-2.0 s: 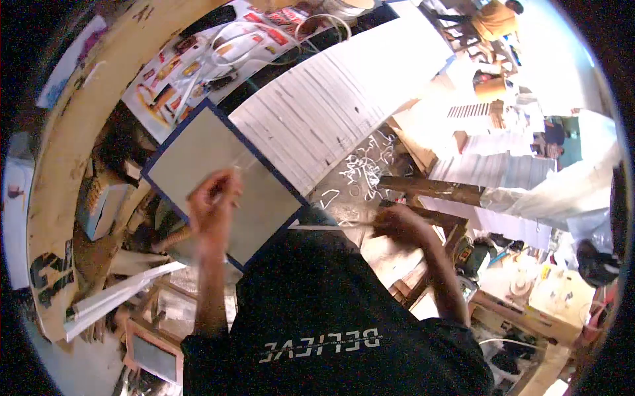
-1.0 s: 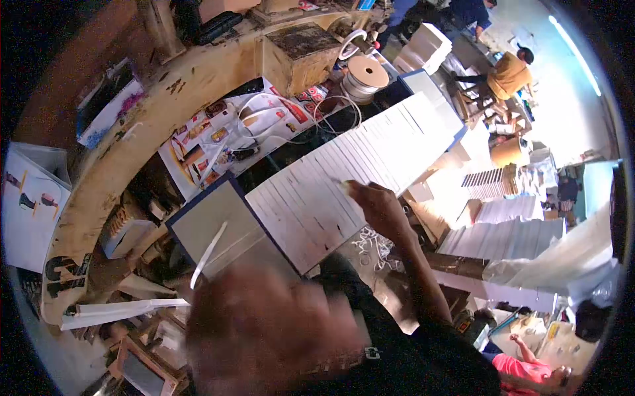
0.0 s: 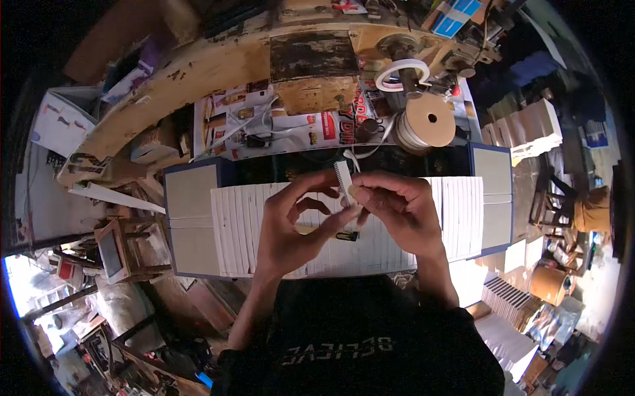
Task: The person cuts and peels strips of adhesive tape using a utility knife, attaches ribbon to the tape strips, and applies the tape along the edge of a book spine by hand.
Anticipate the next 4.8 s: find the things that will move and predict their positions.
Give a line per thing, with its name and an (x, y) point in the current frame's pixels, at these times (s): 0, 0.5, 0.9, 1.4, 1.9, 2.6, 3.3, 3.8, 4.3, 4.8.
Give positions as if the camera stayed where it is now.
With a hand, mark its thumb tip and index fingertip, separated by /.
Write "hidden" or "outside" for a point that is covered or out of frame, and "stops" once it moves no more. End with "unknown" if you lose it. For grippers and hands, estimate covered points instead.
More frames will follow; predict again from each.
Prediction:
long white ribbon strip with tape: (238, 127) (238, 127) (238, 127) (238, 127) (268, 132) (139, 234) (261, 242) (256, 231) (238, 232) (230, 232)
left hand: (346, 209)/(338, 175) (298, 212)/(306, 198) (360, 246)/(370, 214) (296, 162)/(295, 150) (317, 149)/(311, 146) (140, 246)/(139, 233) (248, 229)/(245, 208) (333, 234)/(336, 214) (324, 245)/(329, 237) (315, 230)/(313, 216)
right hand: (359, 196)/(349, 185) (300, 296)/(295, 288) (483, 151)/(485, 147) (451, 127)/(442, 111) (357, 184)/(361, 153) (280, 268)/(276, 263) (318, 240)/(319, 227) (368, 238)/(374, 210) (356, 251)/(352, 234) (359, 247)/(355, 235)

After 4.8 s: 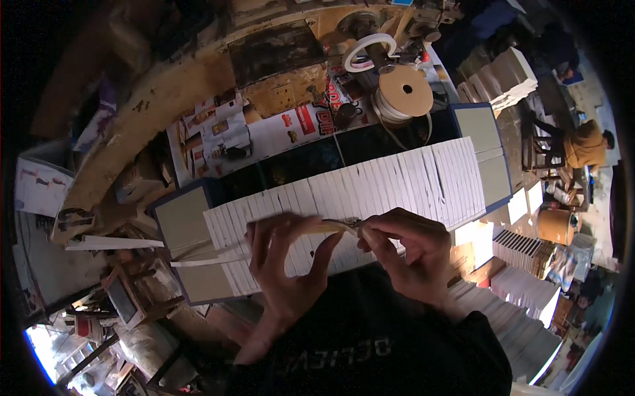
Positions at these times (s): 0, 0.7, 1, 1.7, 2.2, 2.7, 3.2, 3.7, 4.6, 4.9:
long white ribbon strip with tape: (233, 254) (238, 244) (350, 207) (474, 135) (466, 121) (462, 120) (461, 120) (462, 117) (458, 116) (447, 124)
white tape backing strip: hidden (307, 261) (464, 318) hidden hidden hidden hidden hidden hidden hidden
left hand: (319, 229)/(315, 216) (220, 246)/(260, 217) (391, 221)/(395, 205) (465, 152)/(456, 142) (453, 145)/(451, 143) (452, 146)/(448, 141) (451, 145)/(450, 139) (453, 144)/(450, 139) (452, 144)/(450, 135) (431, 147)/(430, 135)
right hand: (369, 236)/(362, 224) (360, 262)/(351, 257) (432, 232)/(431, 215) (484, 147)/(480, 142) (475, 143)/(473, 136) (473, 145)/(471, 137) (471, 144)/(472, 137) (471, 139)/(469, 129) (464, 142)/(464, 131) (461, 142)/(460, 134)

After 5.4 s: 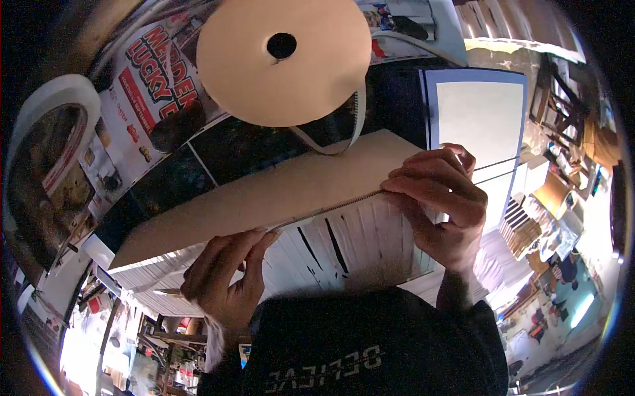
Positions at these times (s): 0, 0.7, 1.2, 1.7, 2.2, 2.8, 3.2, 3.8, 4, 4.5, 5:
long white ribbon strip with tape: (303, 218) (248, 237) (204, 251) (186, 253) (171, 259) (165, 258) (154, 261) (146, 260) (147, 258) (136, 263) (144, 262)
left hand: (264, 238)/(256, 232) (199, 259)/(195, 251) (148, 271)/(144, 269) (134, 275)/(129, 273) (117, 286)/(114, 285) (118, 284)/(114, 283) (110, 285)/(107, 286) (99, 289)/(97, 287) (97, 292)/(94, 291) (89, 294)/(88, 293) (102, 291)/(102, 292)
right hand: (393, 195)/(394, 185) (331, 213)/(323, 209) (281, 229)/(271, 226) (268, 234)/(257, 229) (232, 244)/(219, 239) (218, 246)/(206, 241) (192, 253)/(180, 249) (176, 255)/(165, 252) (172, 257)/(159, 253) (162, 262)/(152, 255) (163, 258)/(156, 248)

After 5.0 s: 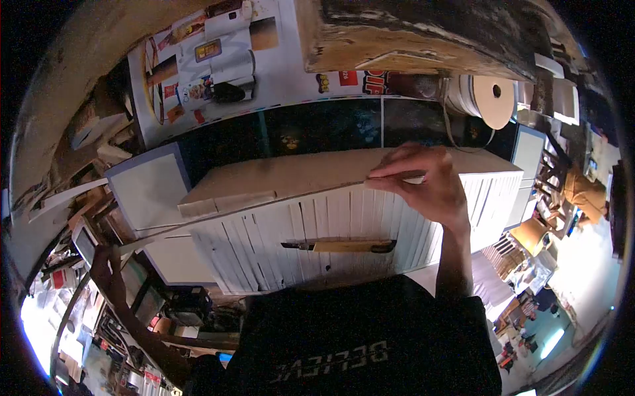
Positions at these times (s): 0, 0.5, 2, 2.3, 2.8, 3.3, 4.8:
long white ribbon strip with tape: (268, 203) (242, 207) (287, 192) (310, 224) (295, 188) (272, 196) (214, 202)
left hand: (114, 250)/(112, 252) (90, 262)/(85, 259) (239, 199)/(236, 192) (263, 264)/(265, 258) (236, 196)/(225, 186) (227, 216)/(221, 197) (179, 213)/(174, 208)
right hand: (375, 184)/(373, 170) (341, 194)/(336, 180) (353, 189)/(349, 176) (361, 191)/(361, 176) (358, 188)/(356, 175) (337, 191)/(331, 178) (263, 198)/(252, 187)

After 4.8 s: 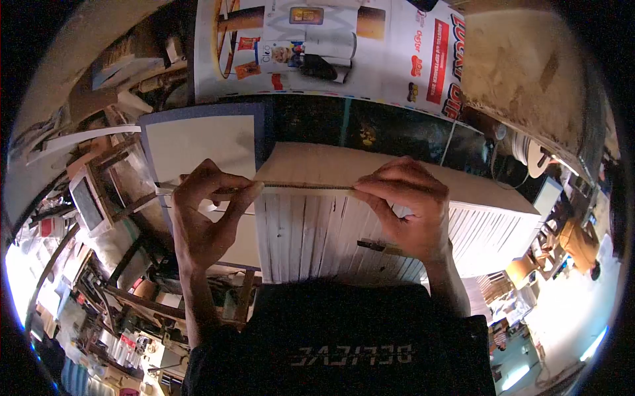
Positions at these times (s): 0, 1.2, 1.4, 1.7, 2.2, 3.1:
yellow utility knife: (391, 249) (391, 249) (391, 249) (391, 249) (391, 249) (409, 241)
long white ribbon strip with tape: (308, 187) (271, 182) (268, 182) (267, 182) (248, 180) (260, 178)
left hand: (253, 190)/(247, 183) (226, 187)/(221, 187) (228, 185)/(221, 187) (227, 185)/(218, 187) (228, 187)/(220, 177) (248, 184)/(243, 180)
right hand: (363, 196)/(362, 183) (316, 187)/(309, 177) (314, 187)/(307, 177) (313, 187)/(307, 176) (270, 179)/(265, 171) (404, 265)/(407, 248)

